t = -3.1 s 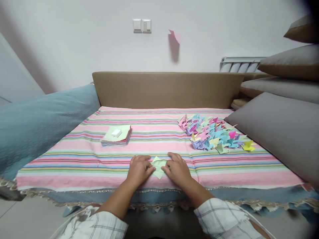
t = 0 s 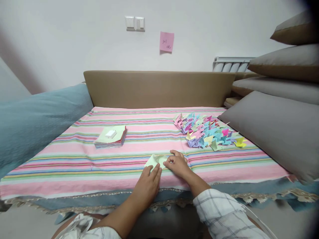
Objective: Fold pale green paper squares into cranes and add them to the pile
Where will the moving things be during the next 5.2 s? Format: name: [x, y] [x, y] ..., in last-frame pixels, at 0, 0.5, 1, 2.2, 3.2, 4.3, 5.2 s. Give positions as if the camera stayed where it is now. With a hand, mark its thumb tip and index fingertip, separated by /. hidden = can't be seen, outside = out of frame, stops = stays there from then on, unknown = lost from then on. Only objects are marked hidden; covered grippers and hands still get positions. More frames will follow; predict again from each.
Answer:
right hand: [164, 163]/[166, 165] [165, 165]/[167, 166] [171, 168]/[172, 159] [165, 165]/[168, 166] [167, 164]/[169, 165] [166, 163]/[168, 164] [166, 174]/[161, 168]

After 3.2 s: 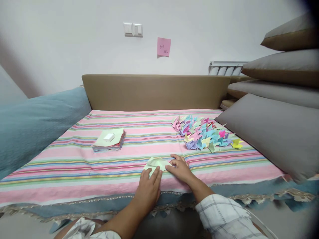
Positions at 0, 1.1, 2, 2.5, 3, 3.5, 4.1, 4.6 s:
left hand: [158, 187]/[162, 171] [156, 184]/[162, 172] [156, 184]/[163, 172] [158, 187]/[163, 172] [160, 184]/[157, 176] [152, 171]/[158, 170] [152, 170]/[154, 170] [155, 175]/[157, 172]
right hand: [166, 166]/[168, 168] [164, 166]/[167, 167] [165, 177]/[160, 171] [177, 168]/[172, 166] [171, 163]/[165, 158] [165, 162]/[161, 162] [163, 170]/[161, 170] [161, 173]/[160, 173]

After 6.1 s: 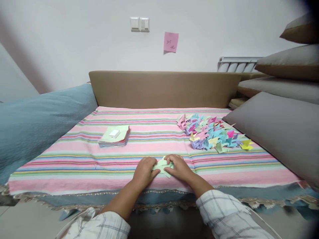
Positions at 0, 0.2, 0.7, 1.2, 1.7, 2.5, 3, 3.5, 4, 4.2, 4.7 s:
left hand: [159, 170]/[157, 165] [157, 170]/[157, 166] [151, 168]/[149, 171] [146, 170]/[152, 165] [155, 182]/[166, 172] [156, 183]/[167, 172] [158, 182]/[166, 172] [158, 184]/[166, 172] [158, 183]/[166, 172] [155, 182]/[164, 172] [148, 178]/[150, 171]
right hand: [166, 168]/[165, 164] [165, 169]/[161, 163] [166, 167]/[161, 164] [165, 168]/[161, 164] [169, 166]/[169, 167] [173, 164]/[175, 163] [173, 173]/[165, 165] [176, 175]/[174, 165] [172, 183]/[166, 169] stops

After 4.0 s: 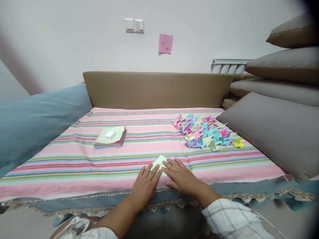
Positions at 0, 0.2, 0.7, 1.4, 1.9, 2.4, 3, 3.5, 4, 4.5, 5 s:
pale green folded paper: [161, 164] [160, 164] [159, 166] [161, 165] [160, 160] [157, 173] [160, 164] [157, 162] [159, 164] [158, 165] [155, 166]
left hand: [154, 183]/[162, 171] [151, 182]/[160, 172] [144, 178]/[146, 172] [154, 169]/[158, 167] [157, 162]/[158, 158] [159, 166]/[159, 166] [159, 171]/[162, 163] [157, 187]/[164, 167] [155, 186]/[162, 167] [157, 187]/[162, 171] [145, 169]/[149, 165]
right hand: [168, 182]/[162, 169] [168, 185]/[161, 170] [168, 183]/[161, 171] [167, 177]/[161, 167] [163, 161]/[160, 159] [161, 164]/[161, 157] [166, 161]/[167, 163] [162, 174]/[157, 161] [166, 184]/[161, 167] [164, 178]/[161, 166] [164, 170]/[160, 166]

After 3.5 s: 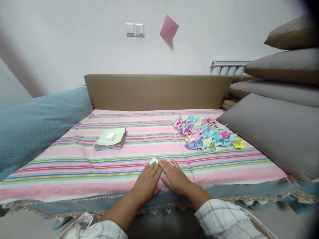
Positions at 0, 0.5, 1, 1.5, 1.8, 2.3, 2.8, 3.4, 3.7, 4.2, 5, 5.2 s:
left hand: [158, 189]/[164, 169] [156, 188]/[163, 169] [158, 189]/[162, 173] [145, 171]/[149, 167] [144, 171]/[150, 165] [147, 171]/[150, 166] [152, 168]/[154, 164] [156, 168]/[156, 152] [157, 169]/[158, 153] [157, 184]/[156, 153] [159, 172]/[160, 160] [159, 172]/[159, 164]
right hand: [162, 176]/[158, 163] [167, 186]/[161, 168] [165, 180]/[161, 168] [164, 172]/[160, 168] [162, 168]/[160, 169] [160, 170]/[157, 165] [159, 171]/[157, 165] [159, 171]/[157, 164] [159, 171]/[158, 166] [159, 172]/[157, 164] [160, 171]/[158, 165] [161, 171]/[158, 166]

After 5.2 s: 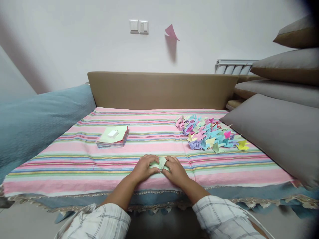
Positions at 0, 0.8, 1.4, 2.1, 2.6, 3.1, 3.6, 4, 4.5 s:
left hand: [161, 171]/[161, 163] [163, 170]/[164, 167] [160, 175]/[160, 171] [162, 172]/[163, 163] [161, 173]/[163, 164] [162, 173]/[163, 163] [160, 169]/[158, 168] [157, 169]/[156, 170] [155, 170]/[156, 169]
right hand: [162, 170]/[159, 165] [167, 172]/[163, 165] [165, 172]/[162, 170] [164, 168]/[162, 165] [168, 162]/[166, 160] [168, 162]/[167, 163] [163, 169]/[163, 168] [163, 169]/[163, 171] [172, 167]/[167, 165]

